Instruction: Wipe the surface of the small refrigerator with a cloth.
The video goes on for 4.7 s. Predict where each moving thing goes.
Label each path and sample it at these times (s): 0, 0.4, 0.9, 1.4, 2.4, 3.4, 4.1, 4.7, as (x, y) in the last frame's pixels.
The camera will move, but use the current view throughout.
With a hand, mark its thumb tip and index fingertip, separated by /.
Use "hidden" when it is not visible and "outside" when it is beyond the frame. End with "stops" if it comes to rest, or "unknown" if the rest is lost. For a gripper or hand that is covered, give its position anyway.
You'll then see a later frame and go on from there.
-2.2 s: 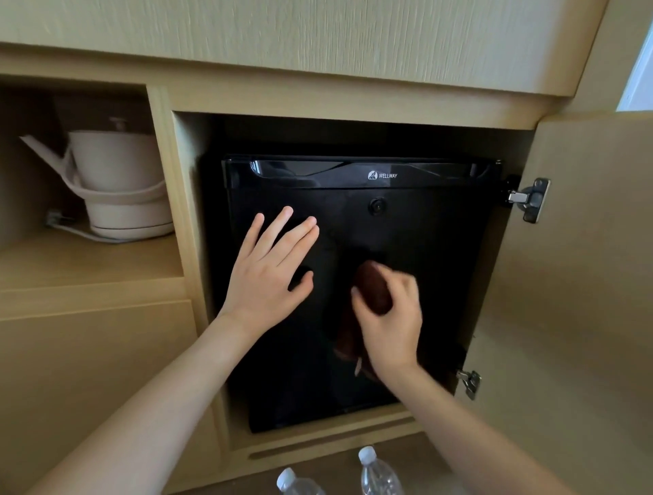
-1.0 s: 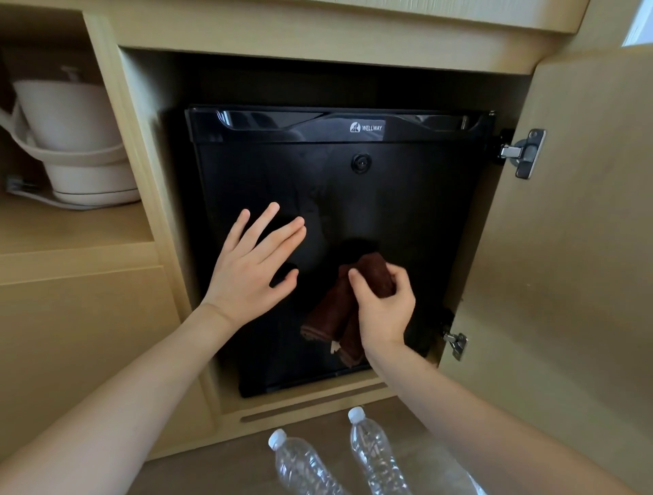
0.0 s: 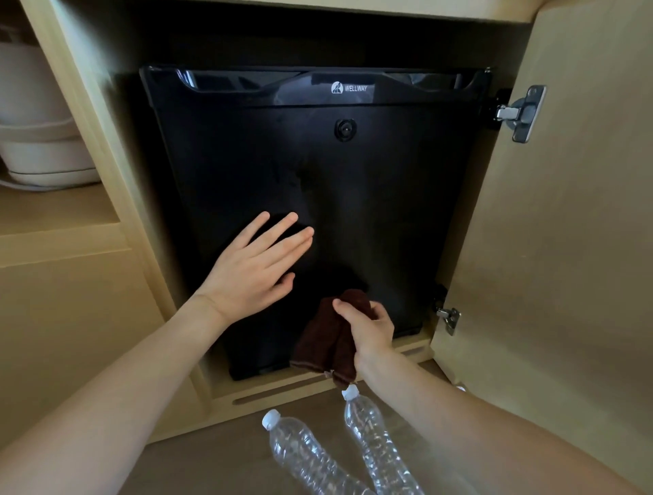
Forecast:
dark brown cloth: (333, 332) (353, 322) (375, 330) (376, 348) (318, 360) (287, 323) (291, 261) (285, 207)
left hand: (291, 266)/(304, 231) (291, 264)/(304, 229) (291, 263)/(305, 231) (291, 261)/(304, 231) (267, 274)/(286, 243) (232, 286)/(248, 252) (234, 224)/(229, 163) (219, 190)/(216, 139)
right hand: (331, 301)/(346, 305) (356, 291)/(371, 290) (369, 309)/(383, 295) (371, 324)/(386, 311) (320, 338)/(333, 321) (293, 288)/(314, 278) (290, 224)/(307, 212) (279, 167)/(293, 147)

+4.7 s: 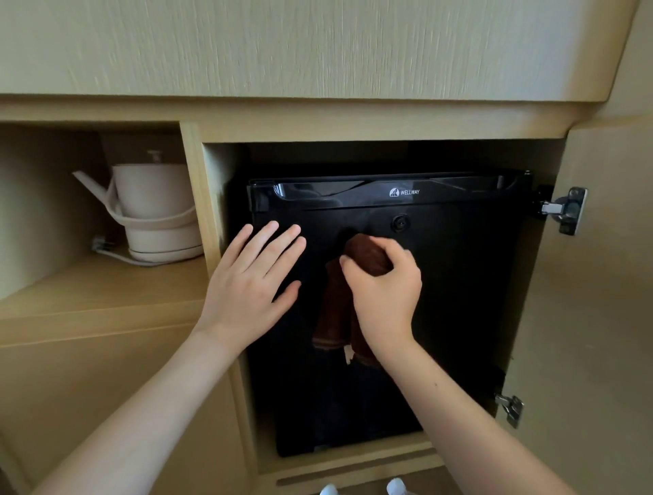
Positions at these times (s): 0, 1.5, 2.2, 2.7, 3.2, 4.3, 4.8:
dark brown cloth: (349, 291) (357, 240) (327, 280) (330, 260) (306, 252) (296, 287) (311, 324)
left hand: (292, 272)/(294, 233) (270, 266)/(268, 226) (269, 276)/(270, 232) (271, 279)/(270, 234) (270, 276)/(266, 231) (260, 265)/(253, 219) (261, 268)/(254, 219)
right hand: (345, 256)/(358, 241) (359, 208)/(373, 194) (318, 250)/(326, 231) (324, 225)/(346, 209) (298, 236)/(305, 217) (285, 277)/(289, 258) (296, 311)/(301, 290)

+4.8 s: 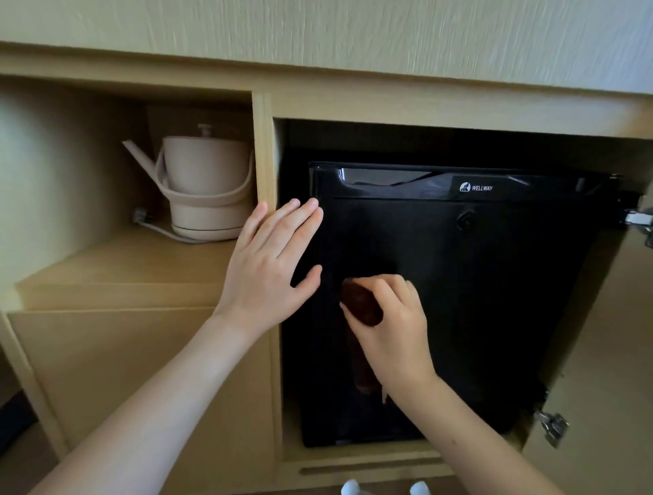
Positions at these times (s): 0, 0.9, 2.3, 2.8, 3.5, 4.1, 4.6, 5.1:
dark brown cloth: (360, 319) (350, 375) (324, 353) (330, 355) (331, 428) (345, 425) (348, 464) (339, 464)
left hand: (313, 256)/(313, 204) (319, 283)/(327, 237) (307, 279)/(320, 238) (310, 283)/(321, 241) (319, 288)/(328, 248) stops
right hand: (345, 304)/(352, 282) (348, 340)/(363, 336) (324, 315)/(340, 310) (339, 315)/(357, 314) (346, 380)/(362, 390) (355, 386)/(372, 390) (362, 415)/(378, 422) (357, 419)/(374, 429)

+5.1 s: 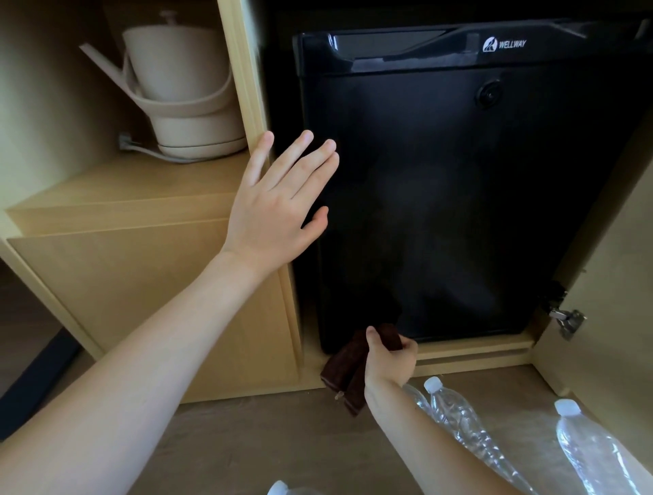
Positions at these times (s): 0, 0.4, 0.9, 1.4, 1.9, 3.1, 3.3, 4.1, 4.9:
dark brown cloth: (356, 363) (327, 359) (313, 317) (320, 268) (310, 212) (379, 127) (332, 123) (362, 155) (453, 174)
left hand: (320, 193)/(326, 147) (315, 193)/(324, 149) (303, 185)/(315, 140) (294, 144)/(310, 96) (285, 107)/(304, 50) (272, 76)/(308, 26) (257, 82)/(305, 29) (312, 94)/(309, 27) (334, 107)/(336, 43)
right hand: (371, 326)/(388, 334) (336, 322)/(354, 321) (324, 272)/(343, 272) (334, 217)/(353, 213) (325, 157)/(348, 152) (383, 68)/(396, 43) (330, 85)/(331, 62) (369, 96)/(384, 77) (464, 124)/(485, 112)

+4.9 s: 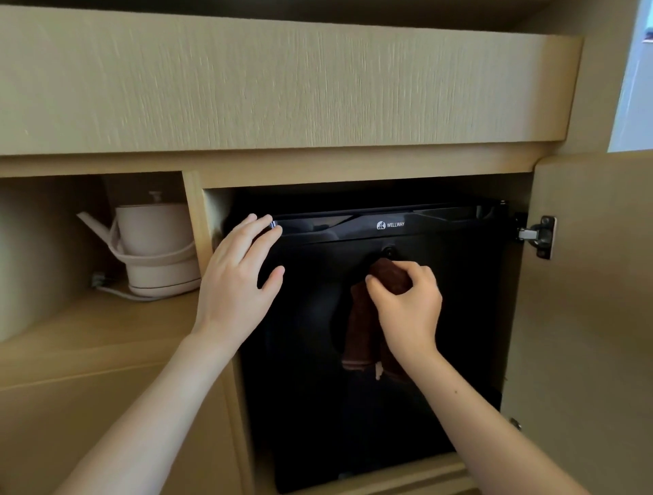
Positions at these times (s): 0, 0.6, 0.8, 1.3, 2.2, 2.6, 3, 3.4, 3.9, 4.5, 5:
dark brown cloth: (370, 311) (400, 307) (401, 283) (398, 278) (366, 290) (360, 337) (357, 367) (355, 385) (356, 415) outside hidden
left hand: (275, 265)/(274, 227) (303, 281)/(306, 240) (309, 283)/(312, 239) (311, 281)/(312, 239) (282, 288)/(279, 251) (283, 299)/(280, 262) (278, 312)/(277, 274) (278, 311)/(277, 275) (283, 328)/(288, 303) outside/(255, 483) unknown
right hand: (372, 274)/(385, 266) (402, 264)/(415, 263) (396, 244)/(404, 234) (392, 246)/(392, 240) (369, 250)/(379, 246) (367, 288)/(380, 286) (363, 319)/(374, 317) (359, 338)/(370, 337) (356, 370)/(368, 366) outside/(350, 466) unknown

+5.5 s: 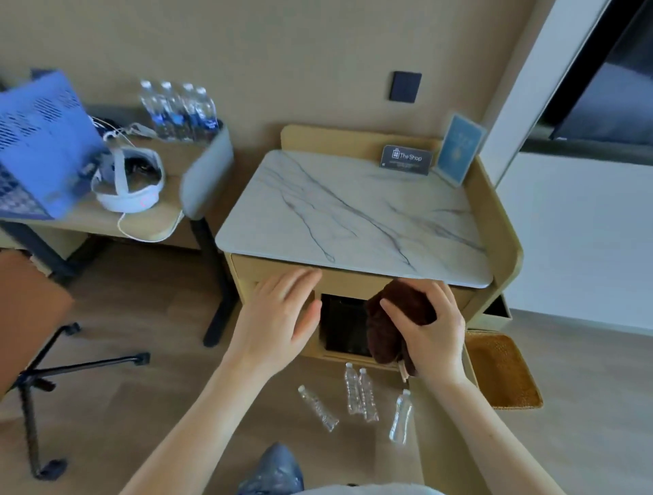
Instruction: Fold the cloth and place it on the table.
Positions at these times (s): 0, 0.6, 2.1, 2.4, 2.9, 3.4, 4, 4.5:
dark brown cloth: (394, 322) (298, 325) (262, 218) (261, 214) (254, 210) (247, 188) (270, 214) (278, 196)
left hand: (315, 300)/(316, 277) (222, 313)/(228, 293) (224, 185)/(231, 184) (221, 184)/(230, 188) (219, 190)/(228, 189) (218, 179)/(225, 174) (232, 182)/(240, 179) (240, 177)/(244, 175)
right hand: (384, 304)/(398, 285) (291, 307)/(298, 290) (253, 203)/(265, 197) (262, 204)/(272, 197) (260, 205)/(262, 200) (258, 178)/(264, 172) (254, 216)/(261, 205) (260, 196)/(268, 187)

